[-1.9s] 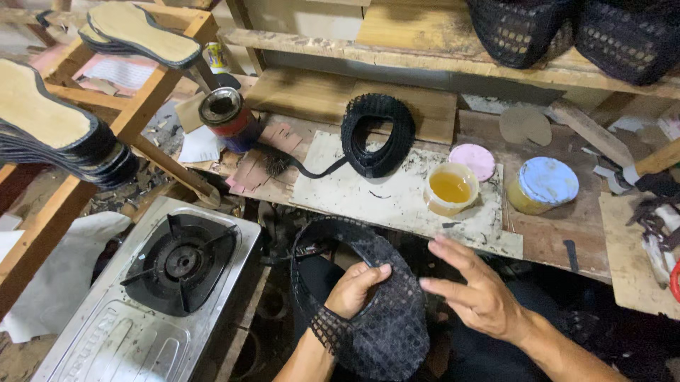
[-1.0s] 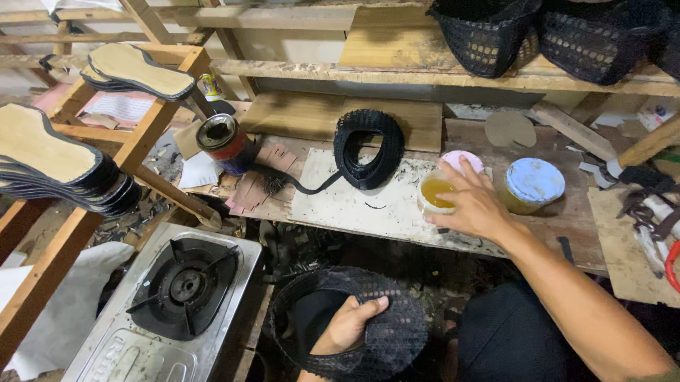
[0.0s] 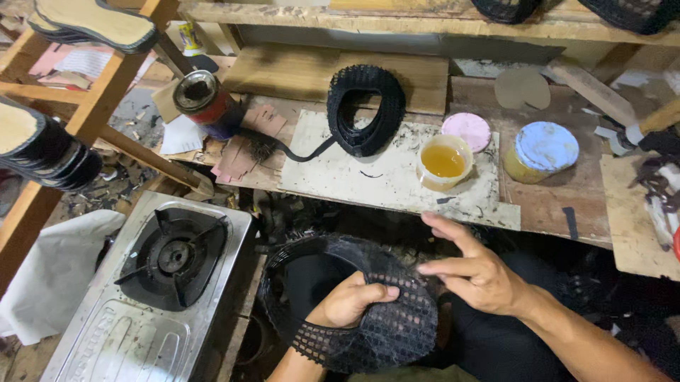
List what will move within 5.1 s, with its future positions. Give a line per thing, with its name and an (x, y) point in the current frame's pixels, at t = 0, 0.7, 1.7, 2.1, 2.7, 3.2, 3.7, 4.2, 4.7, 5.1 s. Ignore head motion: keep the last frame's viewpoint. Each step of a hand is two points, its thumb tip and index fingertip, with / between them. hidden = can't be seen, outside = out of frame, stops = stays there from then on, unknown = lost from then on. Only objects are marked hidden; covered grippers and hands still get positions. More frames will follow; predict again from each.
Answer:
black mesh shoe upper: (377, 316) (353, 314) (370, 324) (357, 314) (350, 299) (349, 294) (364, 288) (355, 296) (349, 293) (360, 287)
left hand: (391, 293)/(409, 286) (367, 284)/(383, 273) (383, 309)/(399, 288) (371, 297)/(387, 279) (333, 272)/(347, 266) (349, 279)/(350, 280) (366, 291)/(375, 290) (354, 279)/(362, 262) (359, 279)/(359, 257) (375, 284)/(382, 268)
right hand: (443, 279)/(419, 272) (418, 298)/(405, 262) (434, 293)/(403, 277) (438, 298)/(414, 286) (434, 225)/(429, 203) (433, 224)/(438, 219) (427, 282)/(404, 267) (432, 272)/(410, 257) (429, 207)/(440, 184) (417, 291)/(401, 265)

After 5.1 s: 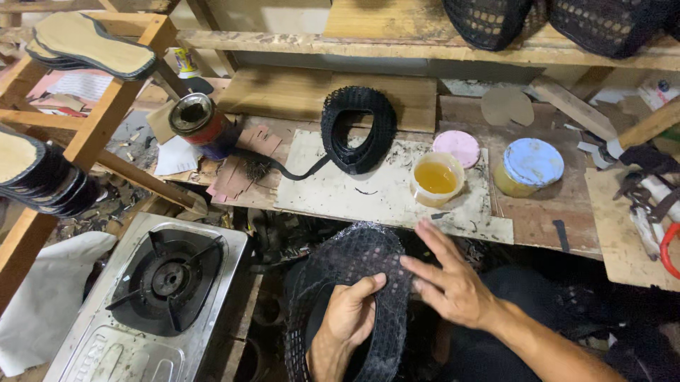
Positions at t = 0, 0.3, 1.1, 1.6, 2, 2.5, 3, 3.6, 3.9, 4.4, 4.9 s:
black mesh shoe upper: (363, 281) (362, 285) (369, 294) (365, 288) (372, 283) (367, 284) (365, 286) (372, 284) (371, 284) (375, 284) (369, 277)
left hand: (378, 278)/(384, 263) (376, 282)/(382, 265) (371, 270)/(380, 285) (373, 274)/(371, 293) (393, 273)/(390, 291) (379, 266)/(393, 272) (381, 273)/(384, 286) (395, 268)/(402, 278) (395, 270)/(404, 280) (398, 280)/(403, 291) (386, 262)/(396, 269)
right hand: (417, 283)/(402, 257) (428, 276)/(408, 264) (402, 291)/(396, 247) (432, 218)/(438, 210) (420, 280)/(398, 255) (428, 285)/(406, 274) (443, 211)/(447, 196) (434, 294)/(413, 276) (437, 302)/(419, 294) (436, 288)/(417, 271) (436, 309)/(411, 296)

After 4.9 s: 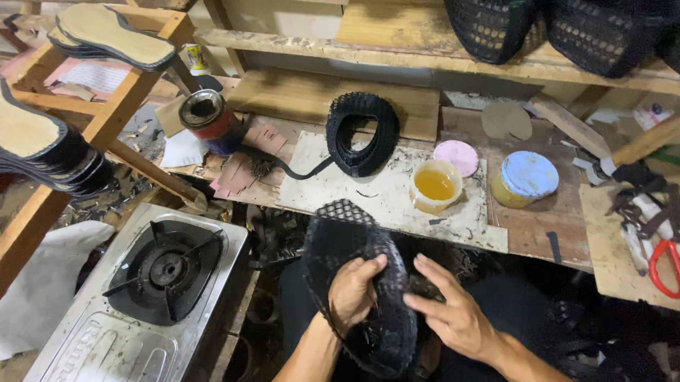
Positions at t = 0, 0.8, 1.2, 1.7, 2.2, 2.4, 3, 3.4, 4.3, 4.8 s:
black mesh shoe upper: (363, 278) (360, 237) (395, 55) (378, 1) (385, 13) stops
black mesh shoe upper: hidden hidden hidden hidden hidden hidden (379, 113) (345, 233) (330, 267) (359, 273)
left hand: (382, 259)/(392, 265) (359, 252)/(368, 247) (354, 263)/(362, 252) (365, 251)/(374, 237) (371, 255)/(374, 233) (365, 212)/(355, 187) (368, 162)/(361, 173) (364, 243)/(348, 242) (367, 258)/(376, 248) (388, 265)/(403, 262)
right hand: (429, 308)/(406, 293) (419, 262)/(456, 211) (452, 47)/outside (367, 25)/outside (386, 251)/(386, 213) (418, 284)/(418, 244) (442, 303)/(429, 276) (472, 279)/(470, 252) (443, 253)/(443, 243) (428, 293)/(415, 268)

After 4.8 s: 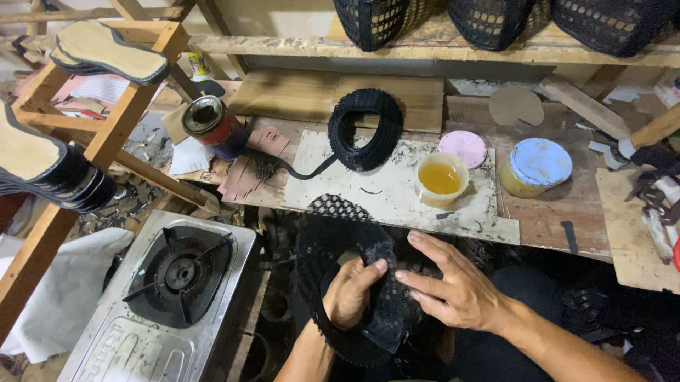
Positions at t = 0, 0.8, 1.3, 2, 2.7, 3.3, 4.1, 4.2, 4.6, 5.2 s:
black mesh shoe upper: (351, 276) (346, 270) (347, 268) (345, 257) (492, 202) (495, 187) (496, 184) (493, 184) (463, 195) (449, 200)
stack of black mesh shoe uppers: (364, 129) (364, 129) (364, 129) (364, 129) (363, 131) (367, 156) (348, 153) (347, 154) (345, 158) (354, 156)
left hand: (378, 268)/(393, 263) (378, 263)/(391, 263) (375, 256)/(387, 258) (373, 242)/(383, 245) (371, 169)/(360, 147) (344, 207)/(347, 197) (328, 214)/(333, 203) (327, 215)/(332, 204) (333, 211)/(335, 199) (356, 212)/(338, 186)
right hand: (418, 293)/(401, 271) (421, 293)/(398, 286) (418, 283)/(409, 265) (395, 316)/(428, 262) (529, 278)/(605, 254) (534, 264)/(604, 253) (531, 260)/(597, 247) (528, 258)/(592, 246) (511, 267)/(566, 236) (499, 277)/(554, 240)

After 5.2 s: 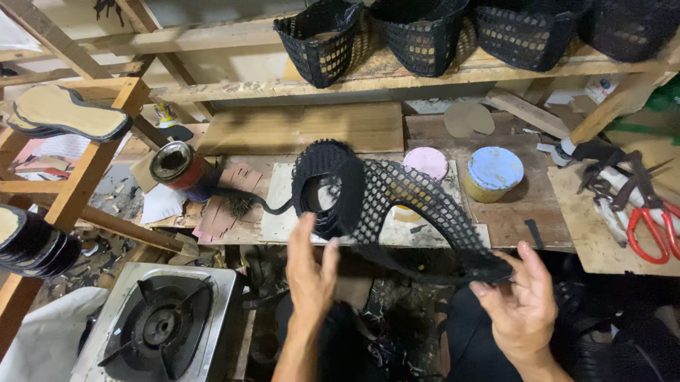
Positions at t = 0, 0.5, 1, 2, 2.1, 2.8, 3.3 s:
black mesh shoe upper: (420, 218) (330, 303) (322, 301) (330, 267) (331, 267) (367, 300) (366, 301)
left hand: (331, 242)/(309, 219) (355, 267)/(368, 251) (353, 261)/(364, 247) (347, 252)/(348, 276) (348, 252)/(346, 272) (367, 290)/(365, 287) (358, 281)/(361, 277)
right hand: (478, 288)/(521, 244) (390, 358)/(389, 353) (376, 350)/(371, 343) (404, 309)/(419, 260) (406, 308)/(419, 259) (417, 289)/(423, 245) (414, 291)/(414, 255)

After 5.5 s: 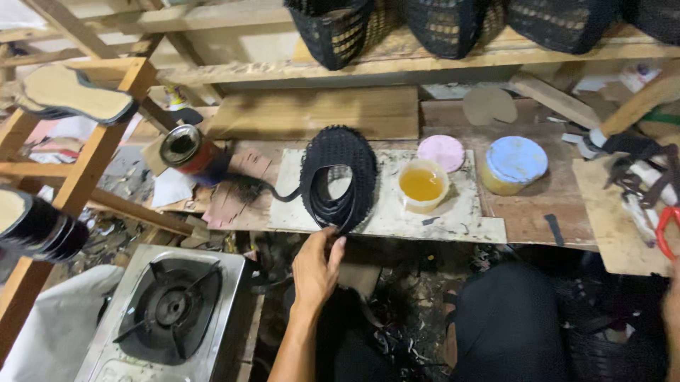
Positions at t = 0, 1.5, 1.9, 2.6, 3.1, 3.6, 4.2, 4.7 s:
black mesh shoe upper: (340, 172) (325, 338) (309, 288) (353, 302) (336, 297) (339, 284) (337, 283) (343, 272)
left hand: (336, 242)/(330, 234) (342, 295)/(337, 295) (336, 264)/(336, 269) (369, 275)/(373, 287) (361, 262)/(358, 284) (352, 255)/(355, 260) (353, 273)/(363, 269) (368, 263)/(380, 260)

